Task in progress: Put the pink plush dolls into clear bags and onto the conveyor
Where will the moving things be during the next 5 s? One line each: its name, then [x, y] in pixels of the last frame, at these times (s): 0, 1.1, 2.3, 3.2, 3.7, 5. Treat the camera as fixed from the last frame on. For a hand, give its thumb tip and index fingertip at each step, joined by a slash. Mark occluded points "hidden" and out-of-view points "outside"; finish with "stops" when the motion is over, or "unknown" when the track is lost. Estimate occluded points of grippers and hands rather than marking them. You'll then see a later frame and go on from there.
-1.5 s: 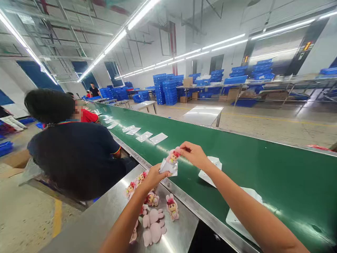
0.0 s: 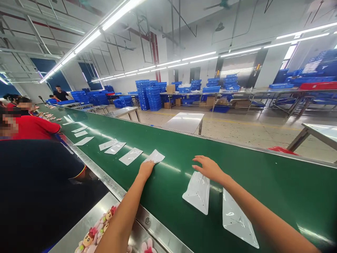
clear plastic bag: [154, 157] outside outside outside outside hidden
clear plastic bag: [131, 156] [131, 156] [131, 156] [131, 156] [173, 182] outside
pink plush doll: [148, 247] [150, 245] [167, 240] [161, 220] hidden hidden
pink plush doll: hidden hidden [121, 241] [121, 241] hidden [123, 219]
left hand: [154, 164]/[155, 164] [120, 241]/[125, 229] [149, 236]/[152, 244] [164, 250]/[158, 239] [172, 185]/[170, 174] outside/[110, 248]
right hand: [193, 167]/[192, 162] [145, 235]/[151, 235] [164, 227]/[166, 229] [165, 216]/[164, 223] [208, 199]/[209, 205] [131, 204]/[136, 209]

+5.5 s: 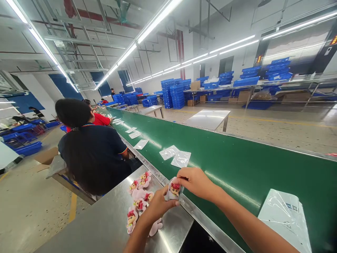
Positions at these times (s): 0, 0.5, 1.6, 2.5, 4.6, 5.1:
clear plastic bag: [172, 193] hidden [257, 196] [257, 196] hidden hidden
clear plastic bag: [181, 159] [189, 162] [128, 184] [167, 192] outside outside
clear plastic bag: [169, 152] [169, 152] [169, 152] [169, 152] [132, 199] [136, 194]
pink plush doll: [145, 179] [145, 179] [147, 176] [175, 187] hidden hidden
pink plush doll: hidden hidden hidden [145, 185] hidden [149, 173]
left hand: [178, 200]/[176, 193] [188, 170]/[187, 162] [130, 184]/[132, 179] [172, 200]/[172, 193] [130, 197]/[135, 194] [144, 201]/[145, 197]

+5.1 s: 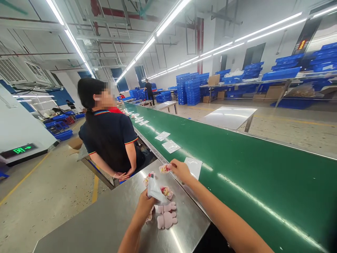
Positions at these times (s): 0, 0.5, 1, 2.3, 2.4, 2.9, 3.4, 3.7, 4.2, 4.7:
clear plastic bag: [156, 188] [189, 192] [205, 198] [314, 234] [309, 227] outside stops
clear plastic bag: [193, 167] [193, 167] [193, 167] [247, 211] [248, 217] [223, 221] [155, 214] [178, 206] [243, 218] [326, 239]
clear plastic bag: [171, 146] [171, 146] [171, 146] [171, 146] [171, 146] [171, 146] [171, 146] [171, 146] [171, 146] [233, 192]
pink plush doll: [165, 169] [205, 176] [221, 182] hidden hidden hidden hidden hidden hidden hidden
pink plush doll: [167, 193] [167, 193] [167, 193] [167, 193] [167, 193] [167, 193] [174, 185] [178, 181] hidden hidden
left hand: [160, 195]/[160, 192] [185, 192]/[185, 202] [204, 205]/[200, 195] [242, 245]/[245, 216] [242, 243]/[249, 228] [206, 208]/[213, 197] [154, 208]/[154, 202] [184, 211]/[179, 211] [238, 230]/[232, 218] [236, 212]/[238, 196]
right hand: [169, 167]/[170, 168] [212, 172]/[209, 175] [233, 178]/[227, 180] [305, 206]/[316, 220] [306, 205]/[312, 212] [224, 209]/[221, 213] unknown

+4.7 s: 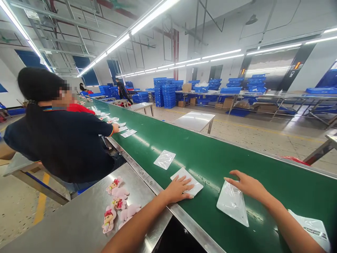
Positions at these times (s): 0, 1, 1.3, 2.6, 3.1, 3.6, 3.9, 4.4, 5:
clear plastic bag: [189, 183] [109, 222] [122, 209] [235, 194] [235, 194] hidden hidden hidden hidden
clear plastic bag: [165, 160] [165, 160] [165, 160] [187, 182] [156, 197] [114, 218] [120, 210] [146, 200] [191, 179]
pink plush doll: [114, 186] [113, 186] [122, 181] hidden hidden hidden hidden hidden hidden
pink plush doll: [121, 193] [121, 193] [121, 193] [121, 193] [129, 182] [135, 174] [134, 173] [148, 189] hidden
left hand: [193, 199]/[195, 186] [121, 212]/[127, 212] [137, 205]/[138, 204] [192, 189]/[195, 188] unknown
right hand: [225, 179]/[228, 177] [114, 177]/[119, 181] [126, 169]/[129, 173] [201, 193]/[195, 184] [138, 185]/[137, 189] [134, 186]/[131, 182] [136, 174]/[133, 173] [151, 182]/[151, 183] [198, 173]/[200, 181]

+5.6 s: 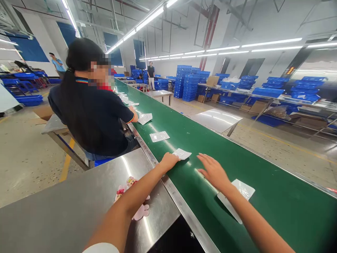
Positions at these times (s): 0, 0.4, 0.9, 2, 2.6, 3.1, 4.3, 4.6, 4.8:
clear plastic bag: [182, 154] [144, 197] [97, 209] [190, 221] [230, 198] outside stops
clear plastic bag: [159, 136] [159, 136] [159, 136] [159, 136] [182, 157] [178, 178] [165, 216] [171, 218] [172, 219]
pink plush doll: [141, 212] [141, 212] [141, 212] [141, 212] [141, 212] [141, 212] [174, 199] [178, 196] [181, 198]
left hand: [181, 161]/[178, 162] [149, 167]/[158, 164] [115, 195]/[119, 191] [180, 198]/[179, 190] [179, 165]/[178, 156] [180, 169]/[178, 166] [170, 213]/[166, 208] [173, 217]/[168, 213] [174, 217]/[169, 213]
right hand: [202, 168]/[199, 158] [162, 168]/[160, 169] [146, 200]/[141, 192] [176, 197]/[175, 198] [227, 181]/[232, 191] [181, 172]/[180, 171] [176, 192]/[178, 192] [178, 189]/[182, 191] [184, 195]/[183, 195]

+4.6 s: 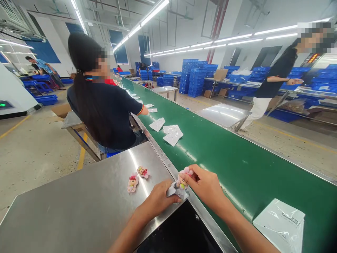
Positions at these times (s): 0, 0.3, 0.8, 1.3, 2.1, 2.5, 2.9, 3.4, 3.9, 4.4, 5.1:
clear plastic bag: [178, 192] [178, 192] [183, 188] [221, 180] [253, 194] [253, 194] [253, 194] [253, 194] [253, 194] hidden hidden
clear plastic bag: [171, 129] [171, 129] [171, 129] [171, 129] [187, 137] [159, 155] [120, 177] [152, 180] [168, 178] [210, 174] [219, 174]
clear plastic bag: hidden [158, 113] [158, 113] [158, 113] [158, 113] [158, 113] [158, 113] [158, 113] [158, 113] [158, 113] [177, 127]
pink plush doll: [143, 172] [143, 172] [143, 172] [143, 172] [143, 172] [143, 172] [143, 170] [163, 159] hidden hidden hidden
left hand: [179, 199]/[175, 196] [181, 199]/[176, 196] [189, 197]/[186, 188] [189, 155]/[190, 151] [182, 144]/[178, 146] [148, 154]/[156, 147] [122, 173]/[124, 169] [158, 184]/[155, 182] [174, 185]/[173, 181] [175, 147]/[176, 144] [174, 136]/[173, 135]
right hand: [184, 174]/[188, 177] [189, 179]/[189, 179] [188, 179]/[187, 184] [224, 173]/[225, 182] [191, 152]/[189, 143] [163, 154]/[160, 154] [142, 167]/[146, 166] [165, 163]/[165, 157] [173, 180]/[170, 179] [213, 164]/[219, 174] [222, 157]/[220, 153]

